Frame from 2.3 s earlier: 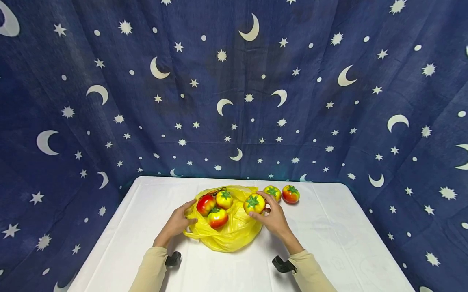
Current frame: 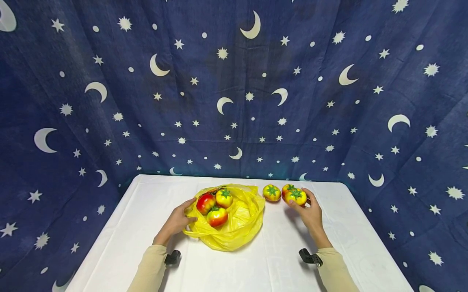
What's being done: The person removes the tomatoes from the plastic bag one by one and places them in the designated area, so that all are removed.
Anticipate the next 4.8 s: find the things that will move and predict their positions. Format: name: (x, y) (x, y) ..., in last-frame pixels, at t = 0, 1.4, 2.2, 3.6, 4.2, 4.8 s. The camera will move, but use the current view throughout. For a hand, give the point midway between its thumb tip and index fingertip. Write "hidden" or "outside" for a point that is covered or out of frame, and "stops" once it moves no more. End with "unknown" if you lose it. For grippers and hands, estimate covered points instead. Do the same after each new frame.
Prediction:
yellow-red tomato with green stem: (296, 197) (311, 200) stops
right hand: (299, 195) (316, 199) (315, 201) (321, 194) (317, 184) (299, 186)

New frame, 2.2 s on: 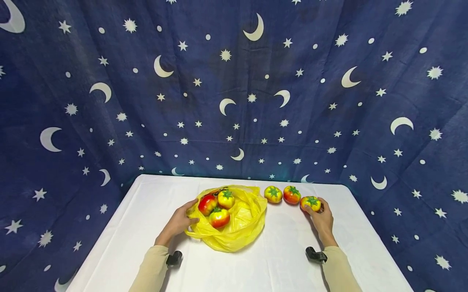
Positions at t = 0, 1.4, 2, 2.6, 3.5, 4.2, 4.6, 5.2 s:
right hand: (316, 203) (322, 196) (319, 186) (301, 187) (265, 198) (245, 206) (238, 209) (228, 211)

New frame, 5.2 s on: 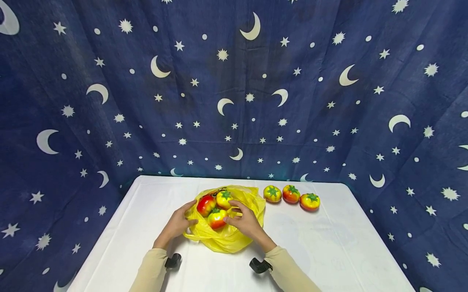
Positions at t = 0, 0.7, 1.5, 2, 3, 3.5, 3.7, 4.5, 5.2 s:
yellow-red tomato with green stem: (217, 219) (217, 219) (219, 219) (219, 218) (221, 216) (222, 215) (222, 214) (227, 214) (235, 214)
right hand: (227, 211) (221, 214) (218, 214) (218, 216) (219, 215) (220, 215) (220, 215) (226, 214) (234, 214)

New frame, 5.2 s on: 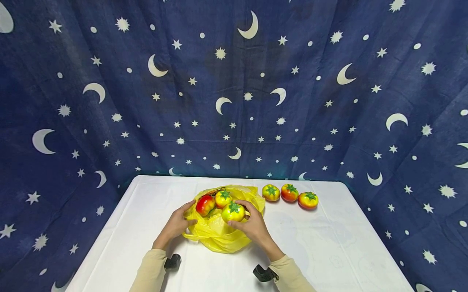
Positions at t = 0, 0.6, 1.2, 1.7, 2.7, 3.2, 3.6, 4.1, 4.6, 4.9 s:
yellow-red tomato with green stem: (233, 213) (239, 214) (246, 211) (251, 209) (266, 204) (272, 205) (275, 206) stops
right hand: (233, 213) (238, 214) (247, 212) (251, 209) (268, 204) (274, 206) (277, 207) stops

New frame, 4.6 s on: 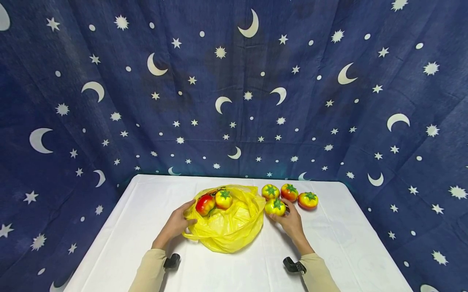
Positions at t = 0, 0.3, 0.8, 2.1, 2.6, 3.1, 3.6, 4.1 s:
right hand: (279, 208) (278, 208) (278, 209) (278, 210) (280, 209) (280, 204) (275, 202) (264, 203)

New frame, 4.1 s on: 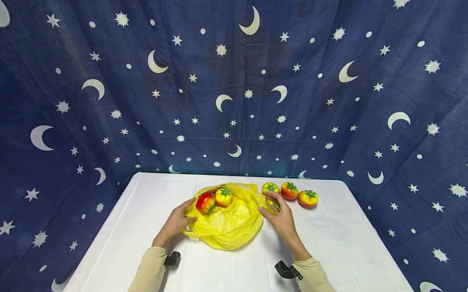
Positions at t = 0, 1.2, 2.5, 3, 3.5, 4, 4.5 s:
right hand: (264, 201) (244, 201) (228, 193) (226, 194) stops

